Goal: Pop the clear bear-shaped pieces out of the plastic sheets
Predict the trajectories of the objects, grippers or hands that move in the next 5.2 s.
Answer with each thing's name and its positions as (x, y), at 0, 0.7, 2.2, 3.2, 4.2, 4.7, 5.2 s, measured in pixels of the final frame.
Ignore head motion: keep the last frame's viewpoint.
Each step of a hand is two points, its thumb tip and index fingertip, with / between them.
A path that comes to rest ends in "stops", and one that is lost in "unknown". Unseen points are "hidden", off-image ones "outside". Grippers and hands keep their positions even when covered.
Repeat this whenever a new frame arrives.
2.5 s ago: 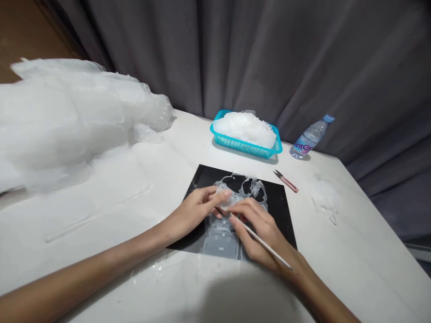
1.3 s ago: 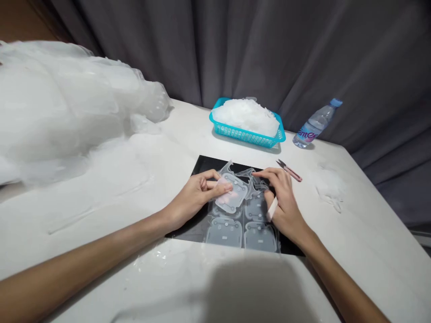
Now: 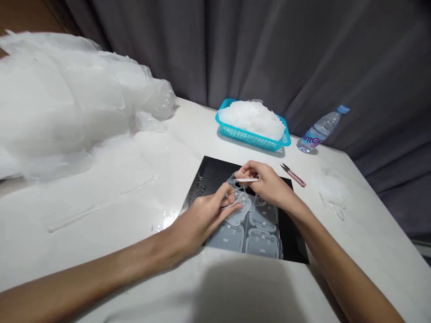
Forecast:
white craft knife: (246, 180) (275, 193) (300, 227) (299, 237) (290, 233) (298, 229) (300, 222)
clear molded plastic sheet: (246, 224) (247, 223) (244, 204) (245, 204) (243, 203) (246, 204) (247, 203)
clear bear-shaped plastic piece: (263, 214) (264, 213) (258, 197) stops
left hand: (239, 205)/(231, 206) (237, 201)/(235, 198) (259, 226)/(259, 200) (255, 226)/(253, 214) (253, 226)/(260, 212) (249, 207)/(254, 205) (252, 206)/(258, 204)
right hand: (241, 179)/(239, 178) (248, 200)/(247, 196) (268, 216)/(268, 219) (269, 216)/(265, 219) (264, 212)/(254, 205) (267, 213)/(256, 209) (266, 206)/(258, 208)

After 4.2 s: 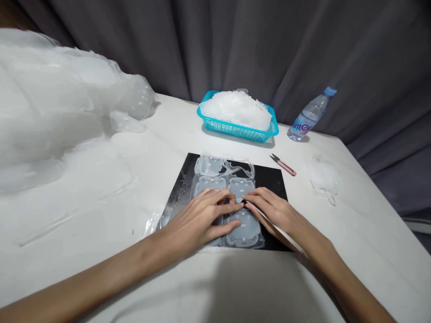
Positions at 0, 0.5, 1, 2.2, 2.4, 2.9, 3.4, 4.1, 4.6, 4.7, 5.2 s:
white craft knife: (275, 226) (282, 221) (284, 214) (299, 206) (291, 209) (288, 213) (286, 213) (283, 225) (275, 236) (271, 238) (312, 208)
clear bear-shaped plastic piece: (241, 189) (242, 190) (242, 189) (245, 189) (244, 189) (246, 188) (247, 188) (245, 187) (236, 187) (234, 187) (252, 181)
left hand: (238, 222)/(246, 207) (233, 204)/(239, 201) (235, 203)/(243, 199) (223, 217)/(230, 205) (227, 218)/(233, 207) (237, 220)/(246, 204) (240, 222)/(249, 204) (243, 218)/(247, 205) (241, 195)/(238, 206) (237, 201)/(235, 208) (238, 204)/(227, 208)
right hand: (248, 207)/(239, 200) (250, 208)/(240, 205) (250, 201)/(242, 204) (261, 202)/(256, 202) (255, 207)/(254, 206) (258, 208)/(255, 210) (257, 208)/(253, 208) (254, 204)/(244, 199) (246, 206)/(235, 199) (247, 202)/(236, 195) (270, 181)/(261, 178)

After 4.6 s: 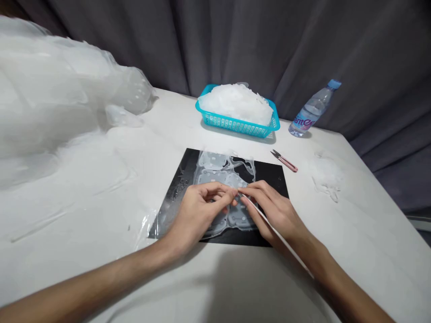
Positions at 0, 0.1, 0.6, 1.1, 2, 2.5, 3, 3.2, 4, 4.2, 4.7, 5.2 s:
white craft knife: (276, 233) (272, 235) (315, 205) (336, 212) (285, 221) (266, 211) (265, 203) (270, 204) (244, 227) (239, 236) (286, 187) (242, 265)
clear molded plastic sheet: (226, 197) (224, 199) (227, 198) (222, 205) (224, 206) (224, 206) (227, 188) (225, 190) (219, 205) (219, 207) (230, 206) (224, 199)
clear bear-shaped plastic piece: (236, 183) (234, 183) (252, 176) (242, 189) (241, 187) (235, 192) (245, 214) (245, 213) (241, 201) (239, 204) (268, 178) (234, 197)
left hand: (240, 191)/(237, 203) (237, 197)/(234, 205) (237, 201)/(226, 204) (238, 186)/(246, 193) (235, 172)/(248, 184) (238, 186)/(237, 179) (247, 211)/(239, 224) (247, 210)/(235, 227) (234, 192)/(232, 194) (234, 189)/(229, 195) (230, 191)/(219, 201) (227, 178)/(222, 200)
right hand: (245, 203)/(234, 195) (247, 198)/(236, 191) (271, 177)/(261, 173) (286, 184)/(267, 196) (255, 194)/(253, 203) (253, 195)/(253, 203) (243, 185)/(240, 195) (243, 194)/(244, 191) (236, 209)/(240, 195) (229, 213)/(233, 193) (279, 166)/(274, 166) (245, 206)/(235, 202)

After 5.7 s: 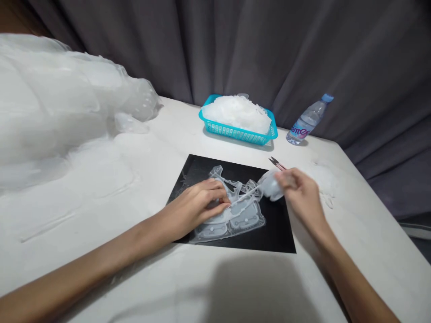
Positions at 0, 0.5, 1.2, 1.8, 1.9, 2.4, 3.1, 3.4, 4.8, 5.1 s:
white craft knife: (290, 182) (233, 265) (255, 238) (263, 247) (263, 247) (254, 241) (260, 235) (266, 234) (284, 131) (266, 122)
clear molded plastic sheet: (230, 208) (223, 195) (220, 212) (220, 212) (220, 212) (220, 212) (220, 212) (220, 212) (222, 201) (218, 201)
clear bear-shaped plastic piece: (271, 185) (230, 208) (230, 212) (232, 209) (233, 210) (225, 212) (227, 205) (231, 205) (259, 130) (250, 118)
left hand: (229, 205)/(228, 210) (241, 206)/(249, 198) (234, 208)/(242, 180) (231, 209)/(242, 189) (231, 208)/(242, 190) (235, 207)/(235, 207) (233, 205)/(234, 208) (229, 207)/(235, 204) (209, 180)/(211, 180) (208, 177)/(211, 167)
right hand: (281, 175)/(278, 182) (229, 224)/(229, 221) (239, 208)/(236, 195) (246, 207)/(245, 209) (246, 207)/(246, 209) (238, 210)/(235, 199) (241, 206)/(240, 195) (243, 205)/(241, 204) (271, 120)/(271, 125) (262, 113)/(260, 117)

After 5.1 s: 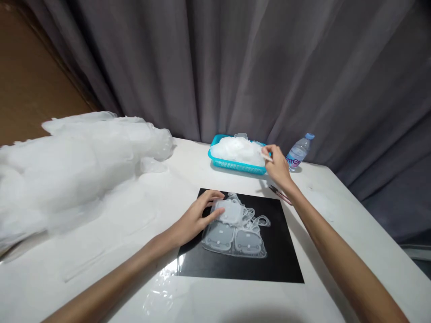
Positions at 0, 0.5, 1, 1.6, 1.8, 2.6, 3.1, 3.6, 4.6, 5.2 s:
white craft knife: (267, 158) (251, 237) (258, 228) (278, 249) (278, 240) (264, 267) (258, 228) (256, 230) (255, 236) (255, 238)
clear molded plastic sheet: (234, 230) (233, 229) (234, 221) (234, 227) (235, 226) (230, 231) (232, 238) stops
left hand: (224, 208)/(225, 198) (229, 213)/(221, 211) (230, 202)/(222, 193) (236, 214)/(235, 204) (230, 214)/(226, 212) (224, 211)/(217, 212) (218, 247)/(223, 231) stops
right hand: (264, 151)/(262, 154) (244, 221)/(243, 221) (249, 216)/(244, 199) (248, 233)/(244, 230) (250, 227)/(247, 223) (227, 262)/(230, 261) (230, 224)/(229, 224) (229, 231)/(227, 231) stops

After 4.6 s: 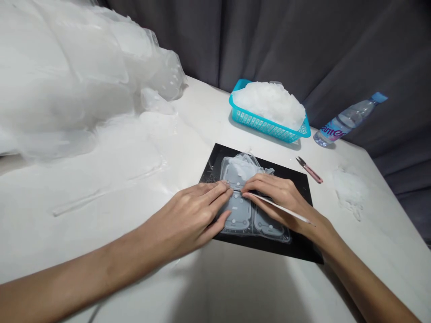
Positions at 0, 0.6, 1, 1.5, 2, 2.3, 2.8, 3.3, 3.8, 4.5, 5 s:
white craft knife: (279, 207) (278, 209) (278, 213) (273, 218) (265, 232) (265, 236) (261, 238) (255, 238) (256, 240) (281, 215) (284, 225)
clear molded plastic sheet: (249, 202) (248, 203) (249, 203) (247, 199) (242, 191) (240, 190) (240, 191) (239, 191) (237, 192) (241, 204) (243, 205)
left hand: (230, 210)/(237, 192) (229, 211)/(237, 192) (230, 210)/(236, 192) (226, 196)/(220, 188) (240, 188)/(237, 192) (235, 183)/(230, 192) (240, 185)/(235, 189) (243, 188)/(234, 194) (231, 188)/(226, 194) (230, 183)/(226, 193) (244, 183)/(230, 193)
right hand: (248, 197)/(240, 196) (247, 197)/(241, 197) (247, 196)/(242, 197) (243, 193)/(238, 184) (240, 194)/(238, 185) (240, 195)/(237, 187) (239, 193)/(238, 186) (236, 194)/(236, 187) (237, 194)/(233, 191) (249, 181)/(245, 178) (250, 189)/(243, 182)

